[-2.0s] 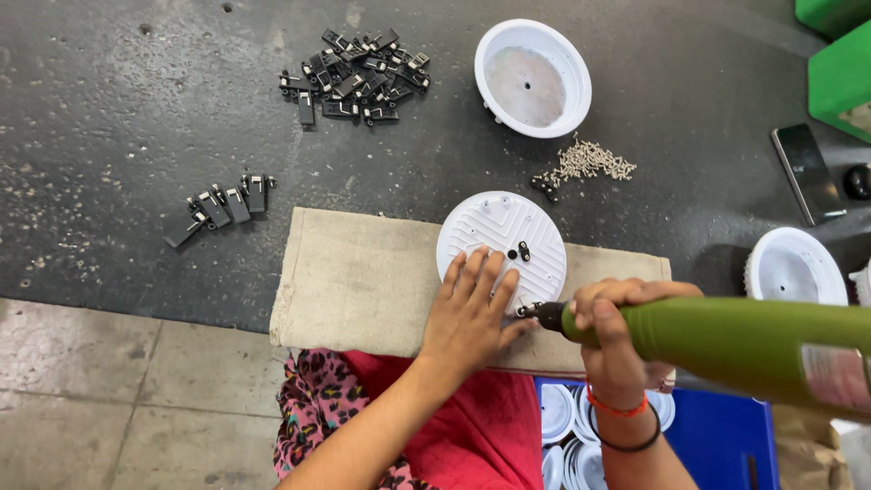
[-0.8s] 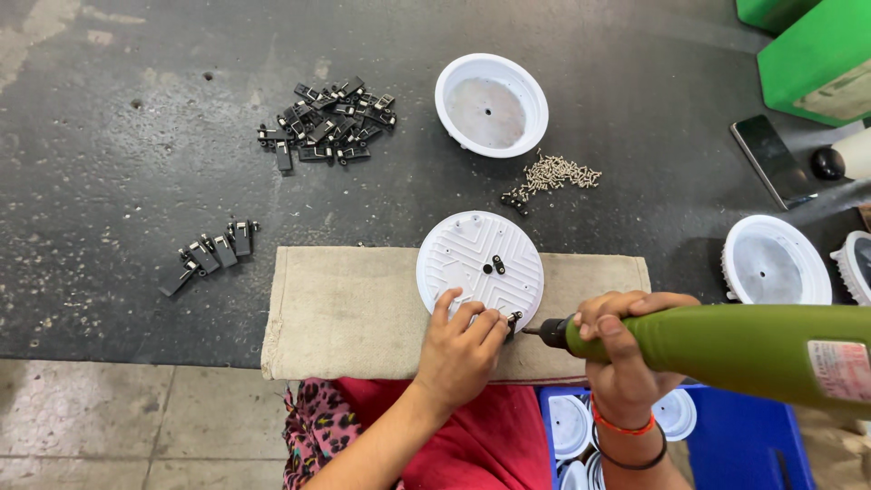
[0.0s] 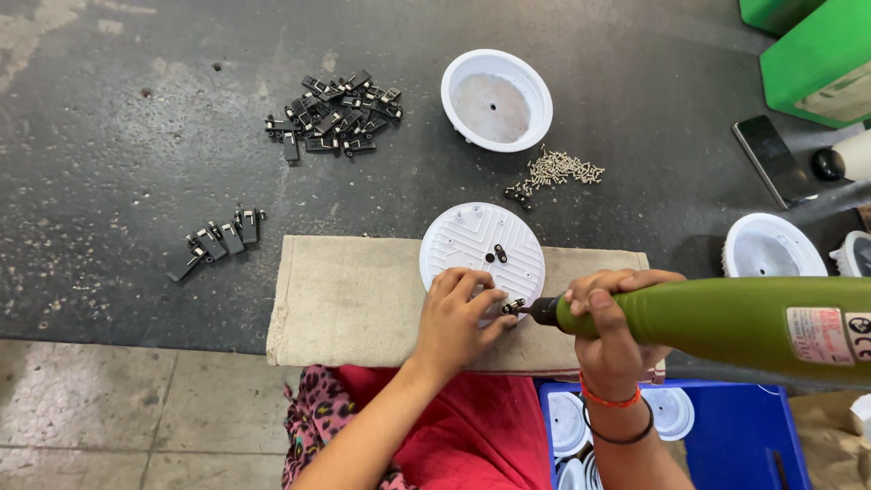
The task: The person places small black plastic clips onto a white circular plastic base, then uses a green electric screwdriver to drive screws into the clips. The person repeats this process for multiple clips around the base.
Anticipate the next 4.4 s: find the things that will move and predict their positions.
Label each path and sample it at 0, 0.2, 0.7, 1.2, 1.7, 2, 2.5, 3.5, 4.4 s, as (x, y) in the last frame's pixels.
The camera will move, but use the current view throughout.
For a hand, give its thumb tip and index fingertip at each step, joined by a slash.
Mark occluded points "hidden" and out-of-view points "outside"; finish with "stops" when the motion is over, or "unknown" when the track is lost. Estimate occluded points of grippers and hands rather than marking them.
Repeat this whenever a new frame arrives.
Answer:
green electric screwdriver: (721, 321) (710, 317) (689, 309) (701, 297) (779, 286) (797, 309) (771, 326) (704, 335) (720, 311)
black plastic spring clip: (512, 309) (512, 307) (509, 308) (511, 307) (506, 329) stops
left hand: (509, 320)/(500, 299) (511, 318)/(503, 303) (511, 317)/(504, 307) (510, 317)/(502, 305) (513, 336)/(506, 324) stops
right hand: (600, 291)/(629, 286) (590, 287)/(619, 278) (569, 286)/(600, 278) (610, 280)/(614, 266) (869, 352)/(698, 298) outside/(755, 281) outside/(735, 290) (746, 404)/(630, 316) (763, 372)/(633, 301)

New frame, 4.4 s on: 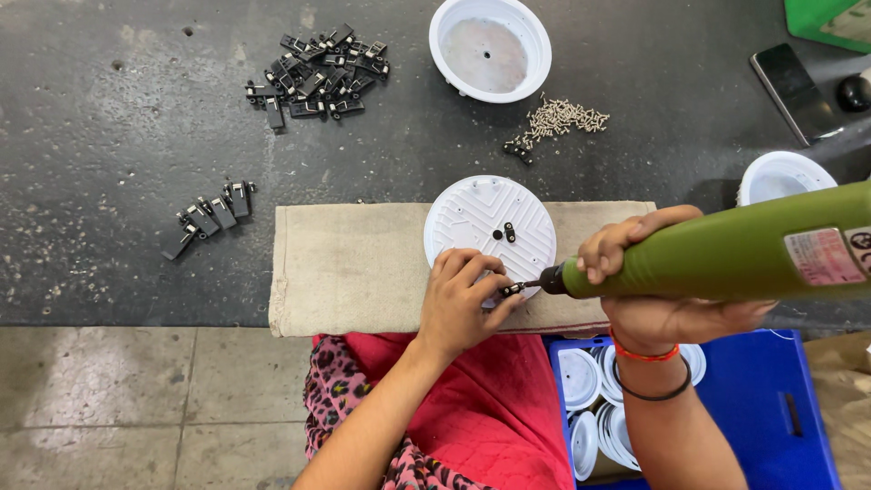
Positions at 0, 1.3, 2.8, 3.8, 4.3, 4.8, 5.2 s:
green electric screwdriver: (735, 253) (748, 255) (709, 248) (703, 234) (722, 312) (724, 284) (726, 265)
black plastic spring clip: (510, 290) (510, 289) (447, 240) (448, 239) (440, 247) (444, 272) (442, 249)
left hand: (518, 299)/(506, 285) (521, 296)/(508, 283) (459, 242)/(446, 239) (458, 242)/(446, 238) (455, 245)/(442, 234) (460, 276)/(442, 253) (456, 251)/(441, 236)
right hand: (780, 313)/(641, 249) (782, 305)/(641, 253) (781, 296)/(626, 251) (750, 276)/(626, 246) (831, 382)/(755, 353) unknown

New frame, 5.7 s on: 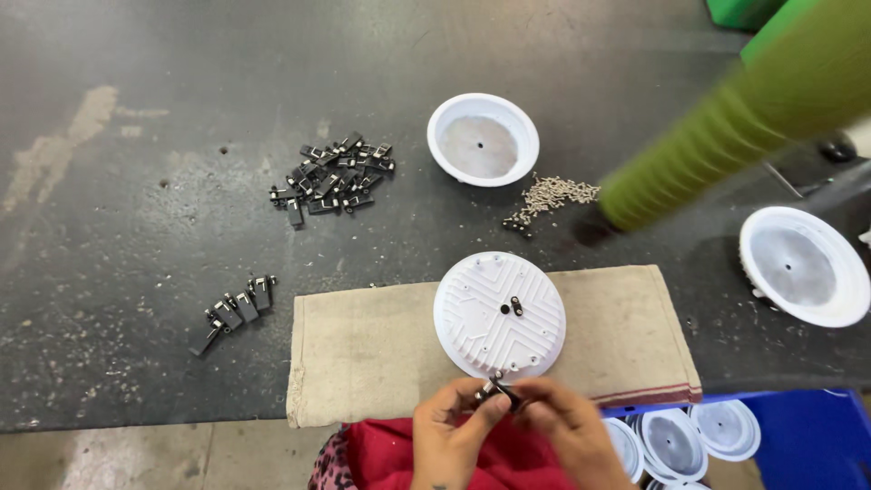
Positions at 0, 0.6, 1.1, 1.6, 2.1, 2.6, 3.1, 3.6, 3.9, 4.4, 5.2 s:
green electric screwdriver: (755, 109) (755, 109) (755, 109) (755, 109) (755, 109) (755, 109) (755, 109) (755, 109) (755, 109) (570, 136) (737, 387)
black plastic spring clip: (494, 391) (521, 442) (537, 386) (527, 376) (524, 377) hidden hidden hidden (521, 377) (522, 364) (523, 363)
left hand: (499, 398)/(497, 386) (516, 447)/(516, 446) (528, 375)/(514, 365) (523, 365)/(509, 349) (514, 359)/(509, 344) (535, 344)/(536, 340) (542, 339)/(541, 336) (530, 345)/(532, 342) (523, 345)/(526, 344) (528, 374)/(515, 364) (528, 373)/(516, 360)
right hand: (545, 402)/(531, 390) (530, 452)/(525, 464) (522, 392)/(540, 400) (512, 382)/(535, 396) (508, 385)/(533, 393) (522, 402)/(525, 383) (518, 386)/(525, 384) (519, 388)/(526, 387) (803, 333)/(831, 315) (657, 178)/(670, 147) (645, 369)/(667, 342)

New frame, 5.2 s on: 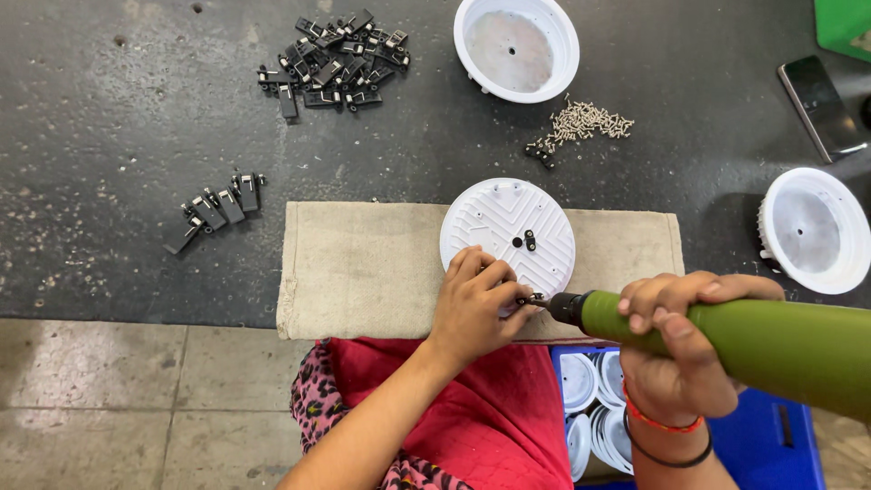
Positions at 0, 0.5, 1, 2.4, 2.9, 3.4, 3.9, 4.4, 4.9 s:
green electric screwdriver: (755, 346) (743, 354) (730, 351) (768, 342) (760, 342) (785, 278) outside outside outside
white ribbed circular base: (508, 245) (508, 245) (508, 245) (508, 245) (508, 245) (508, 245) (519, 302) (521, 295) (488, 235)
black plastic spring clip: (531, 299) (528, 299) (519, 302) (530, 299) (529, 296) (529, 300) (539, 375) (501, 267) (469, 174)
left hand: (535, 309)/(525, 295) (529, 310)/(524, 296) (525, 313)/(521, 298) (533, 306)/(525, 294) (531, 305)/(523, 293) (530, 315)/(526, 294) (540, 395)/(531, 351) (506, 364)/(522, 341) (449, 178)/(473, 180)
right hand: (679, 321)/(712, 296) (647, 328)/(683, 307) (613, 321)/(646, 301) (811, 417)/(717, 297) (755, 381)/(697, 285) (772, 321)/(706, 262) (839, 315)/(818, 253) (675, 296)/(651, 254) (467, 350)/(483, 305)

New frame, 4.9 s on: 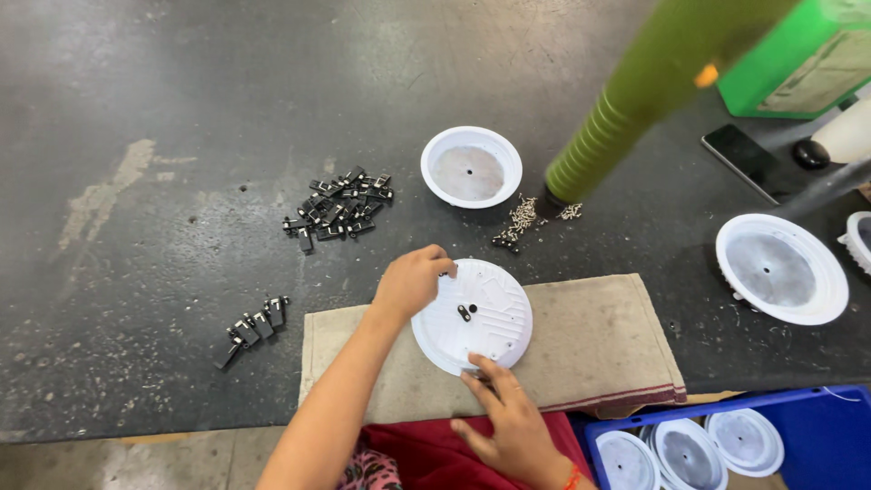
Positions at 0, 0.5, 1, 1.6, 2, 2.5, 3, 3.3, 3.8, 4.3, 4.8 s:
green electric screwdriver: (653, 75) (653, 75) (653, 75) (653, 75) (653, 75) (653, 75) (653, 75) (653, 75) (722, 289) (667, 327) (666, 306)
black plastic spring clip: hidden hidden (355, 265) (490, 382) (486, 375) (491, 380) (488, 383) (471, 376) stops
left hand: (431, 275)/(450, 274) (385, 243)/(370, 212) (365, 260)/(359, 254) (481, 390)/(481, 373) (475, 380)/(475, 370) (477, 392)/(478, 378) (478, 388)/(476, 382) (464, 376)/(462, 379) (461, 377)/(459, 379) stops
right hand: (461, 423)/(468, 378) (494, 376)/(502, 344) (486, 380)/(495, 358) (506, 389)/(497, 382) (503, 376)/(498, 371) (507, 386)/(506, 374) (504, 383)/(504, 380) (663, 341)/(642, 342) (591, 290)/(618, 277) (526, 317)/(546, 302) (525, 311)/(542, 294)

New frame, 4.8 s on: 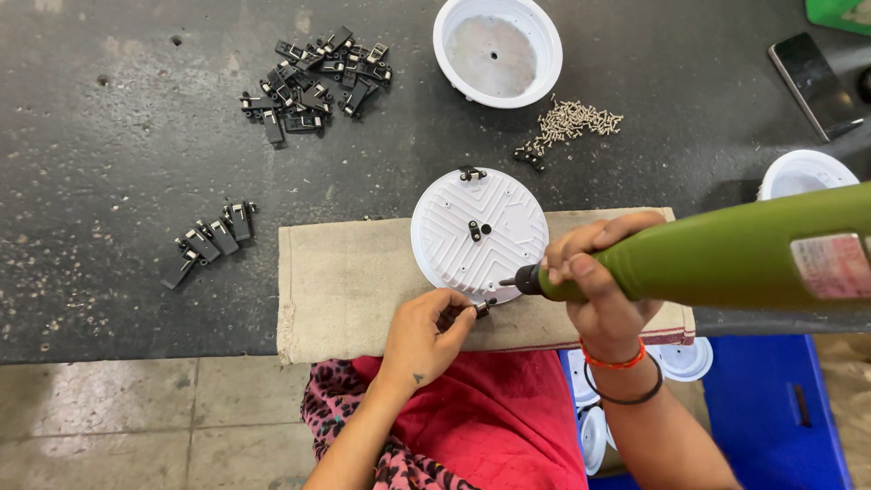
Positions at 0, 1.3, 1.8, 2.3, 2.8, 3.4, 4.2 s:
green electric screwdriver: (721, 256) (862, 193) stops
black plastic spring clip: (480, 309) (504, 338) (509, 384) (508, 301) (503, 298) (508, 292) (514, 283)
left hand: (470, 311)/(465, 308) (486, 343)/(497, 340) (503, 387)/(501, 385) (503, 289)/(485, 278) (497, 287)/(489, 268) (490, 286)/(498, 268) (513, 289)/(500, 289)
right hand: (579, 257)/(607, 239) (520, 350)/(515, 359) (521, 386)/(522, 394) (491, 310)/(511, 315) (491, 314)/(515, 318) (489, 324)/(490, 286) (569, 152)/(568, 146)

